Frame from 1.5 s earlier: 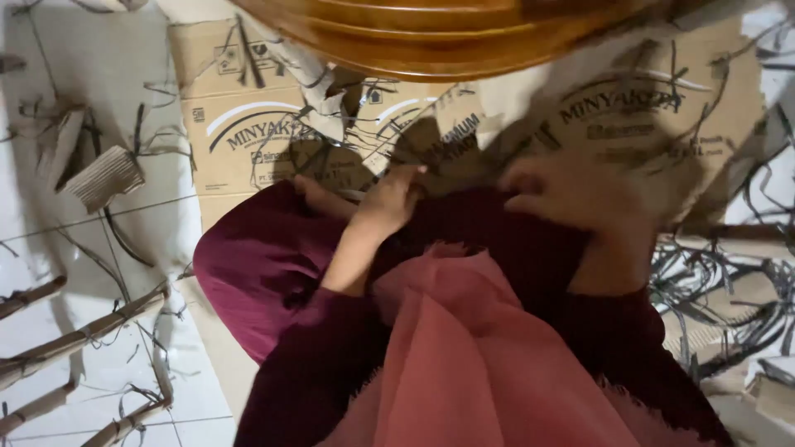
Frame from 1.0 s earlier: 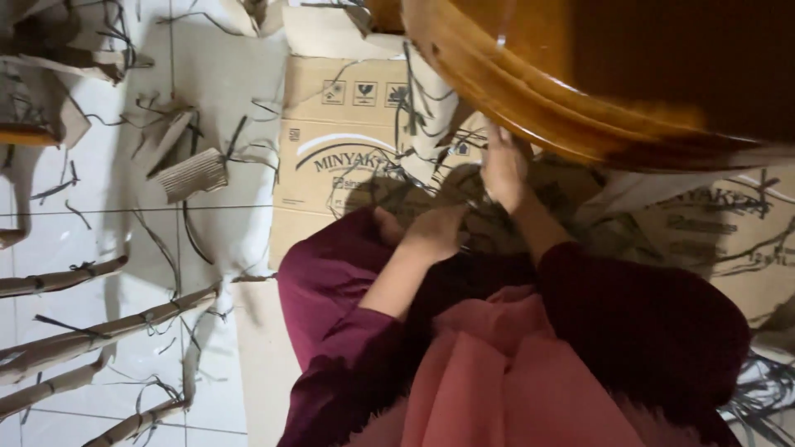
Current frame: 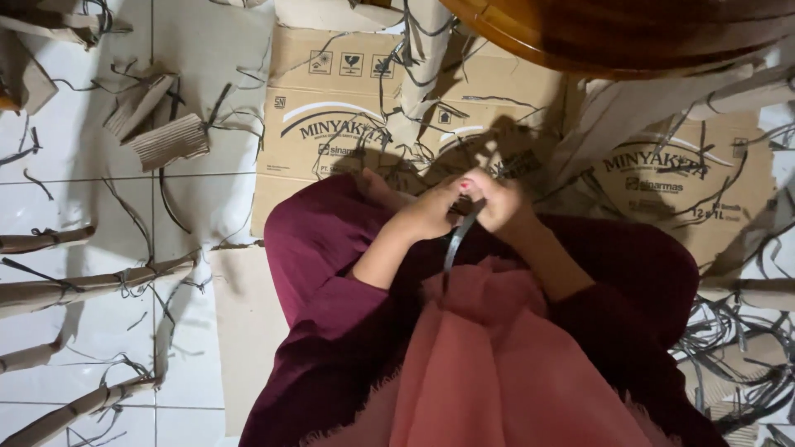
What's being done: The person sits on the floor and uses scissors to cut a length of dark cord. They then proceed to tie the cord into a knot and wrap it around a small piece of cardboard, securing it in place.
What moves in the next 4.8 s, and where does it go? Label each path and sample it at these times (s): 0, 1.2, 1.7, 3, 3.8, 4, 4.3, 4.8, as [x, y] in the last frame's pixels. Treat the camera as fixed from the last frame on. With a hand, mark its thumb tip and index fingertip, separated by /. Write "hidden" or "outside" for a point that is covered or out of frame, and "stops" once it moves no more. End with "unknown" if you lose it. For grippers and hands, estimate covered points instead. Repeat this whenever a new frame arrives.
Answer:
metal scissors with black handles: [462, 209] [462, 170] [462, 174] [472, 158] [463, 163] [463, 162] [461, 164] [461, 170]
dark flat cord: [462, 227] [383, 132] [386, 122] [437, 125] [420, 131] [420, 132] [424, 131] [433, 132]
left hand: [467, 221]/[472, 179] [393, 119]/[411, 123] [369, 123]/[383, 121] [455, 116]/[451, 108] [453, 130]/[448, 128] [449, 131]/[448, 129] [443, 130]/[444, 133] [443, 131]/[470, 127]
right hand: [457, 185]/[458, 182] [475, 186]/[483, 172] [475, 195]/[489, 188] [476, 179]/[473, 210] [457, 205]/[460, 208] [462, 201]/[462, 210] [467, 205]/[456, 214] [462, 211]/[452, 222]

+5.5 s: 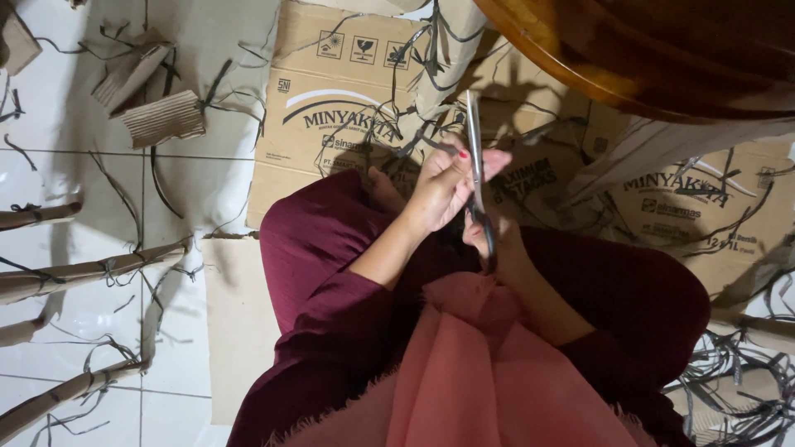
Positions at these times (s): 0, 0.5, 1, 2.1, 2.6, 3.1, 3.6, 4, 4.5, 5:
metal scissors with black handles: [477, 176] [499, 174] [512, 186] [491, 180] [445, 200] [489, 181] [512, 155] [495, 204] [452, 200] [470, 178]
dark flat cord: [450, 149] [452, 146] [442, 149] [409, 125] [391, 114] [426, 142] [446, 146] [404, 112] [411, 112] [431, 136]
left hand: [465, 149]/[467, 154] [477, 160]/[476, 153] [455, 179]/[456, 168] [433, 121]/[443, 126] [395, 107]/[404, 107] [461, 144]/[452, 135] [461, 145]/[457, 137] [400, 108]/[401, 122] [407, 109]/[408, 118] [453, 133]/[446, 124]
right hand: [462, 222]/[469, 230] [492, 176]/[509, 164] [484, 189]/[497, 192] [491, 209]/[499, 208] [436, 260]/[445, 256] [470, 194]/[493, 187] [485, 175]/[499, 172] [483, 213]/[498, 214] [443, 227]/[441, 224] [460, 209]/[452, 211]

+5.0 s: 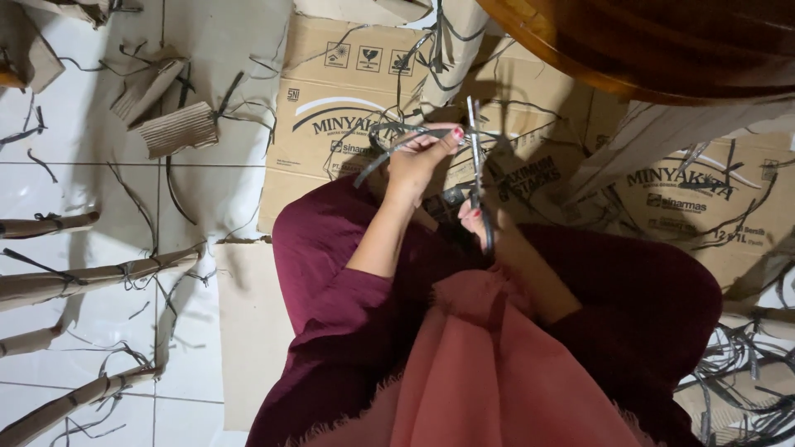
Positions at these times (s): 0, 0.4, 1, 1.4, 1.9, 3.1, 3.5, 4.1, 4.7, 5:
metal scissors with black handles: [478, 178] [496, 170] [485, 171] [485, 174] [499, 168] [499, 174] [497, 173] [453, 162] [412, 151] [412, 151]
dark flat cord: [441, 133] [438, 129] [443, 150] [444, 152] [439, 134] [469, 160] [474, 158] [471, 185] [484, 177] [499, 168]
left hand: [463, 129]/[455, 122] [452, 126]/[450, 120] [484, 146]/[474, 134] [487, 145]/[477, 137] [451, 120]/[459, 119] [489, 140]/[497, 130] [497, 161]/[489, 150] [459, 193]/[472, 182] [470, 185]/[472, 183] [490, 199]/[494, 203]
right hand: [469, 208]/[462, 211] [485, 197]/[472, 210] [488, 190]/[480, 196] [481, 201]/[469, 217] [498, 197]/[480, 212] [496, 194]/[492, 201] [509, 209]/[490, 213] [514, 217]/[525, 214] [482, 190]/[480, 177] [490, 180]/[498, 169]

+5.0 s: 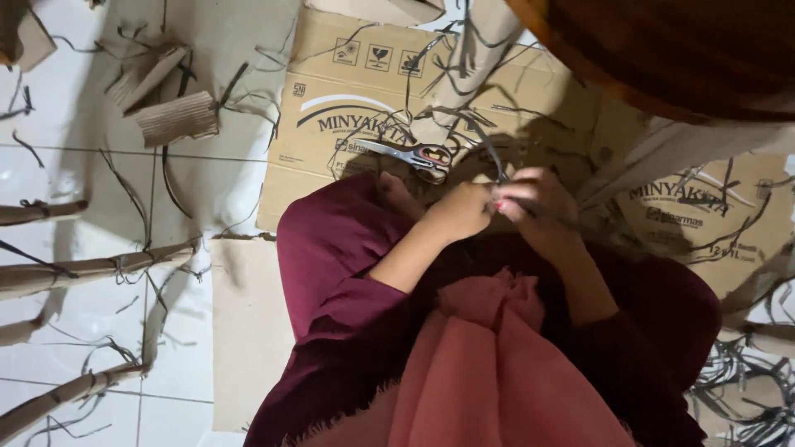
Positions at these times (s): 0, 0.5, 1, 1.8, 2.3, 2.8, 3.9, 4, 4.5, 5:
dark flat cord: [499, 179] [549, 188] [589, 192] [643, 191] [658, 195] [636, 207] [645, 200] [646, 199] [633, 200] [614, 182]
left hand: [488, 209]/[492, 213] [510, 207]/[493, 169] [587, 186]/[588, 175] [627, 195]/[637, 177] [646, 196]/[654, 189] [645, 195]/[651, 196] [652, 204]/[661, 192] [654, 205]/[663, 189] [634, 193]/[641, 187] [559, 151]/[572, 151]
right hand: [492, 191]/[500, 181] [545, 189]/[539, 207] [581, 211]/[584, 227] [623, 211]/[623, 222] [631, 213]/[645, 218] [628, 210]/[638, 198] [634, 198]/[647, 195] [632, 196]/[645, 194] [634, 193]/[637, 190] [685, 170]/[674, 170]

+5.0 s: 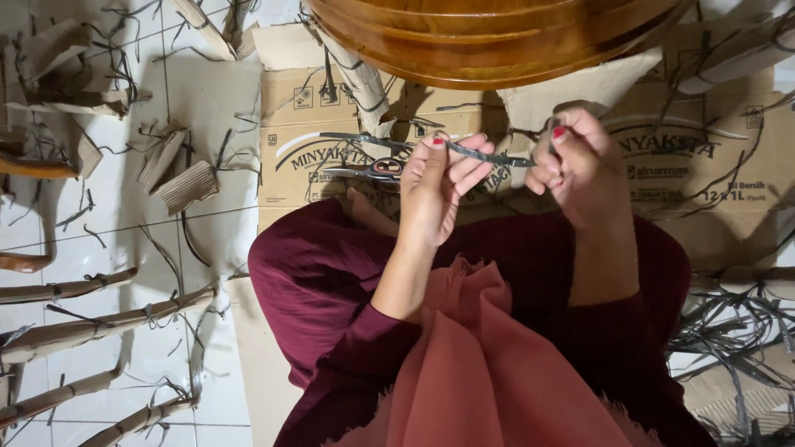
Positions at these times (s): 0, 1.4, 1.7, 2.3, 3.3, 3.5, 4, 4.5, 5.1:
dark flat cord: [494, 158] [478, 184] [486, 169] [498, 175] [518, 162] [518, 161] [525, 159] [512, 157] [512, 162]
left hand: [438, 143]/[450, 139] [415, 149]/[422, 156] [470, 173]/[481, 180] [497, 148]/[494, 134] [505, 165]/[512, 154] [506, 164]/[513, 154] [522, 167]/[521, 149] [500, 163]/[506, 158] [506, 168]/[513, 149]
right hand: [549, 131]/[548, 133] [487, 189]/[486, 179] [486, 174]/[484, 151] [494, 178]/[495, 171] [526, 168]/[528, 161] [527, 168]/[529, 158] [524, 158]/[532, 153] [523, 159]/[517, 161] [517, 162]/[512, 155]

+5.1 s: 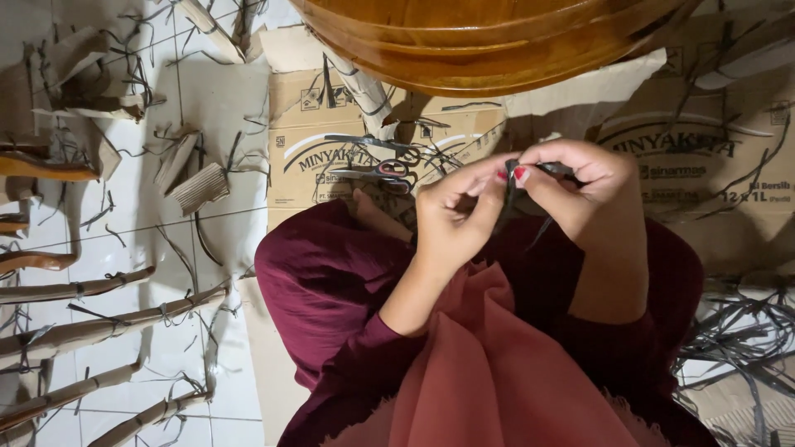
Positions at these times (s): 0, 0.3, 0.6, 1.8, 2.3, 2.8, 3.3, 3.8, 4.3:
dark flat cord: [512, 169] [515, 172] [517, 169] [516, 168] [506, 175] [514, 179] [505, 180] [550, 157] [694, 100]
left hand: [506, 175]/[512, 156] [507, 170]/[511, 156] [513, 172]/[510, 143] [505, 175]/[497, 165] [512, 168]/[505, 152] [505, 169]/[508, 155] [489, 155]/[490, 144] [531, 152]/[531, 142] [563, 128]/[517, 96]
right hand: [517, 168]/[512, 162] [523, 173]/[522, 165] [528, 167]/[528, 160] [542, 164]/[541, 161] [499, 185]/[504, 180] [524, 186]/[518, 178] [512, 225]/[510, 200] [560, 172]/[554, 172] [722, 137]/[712, 118]

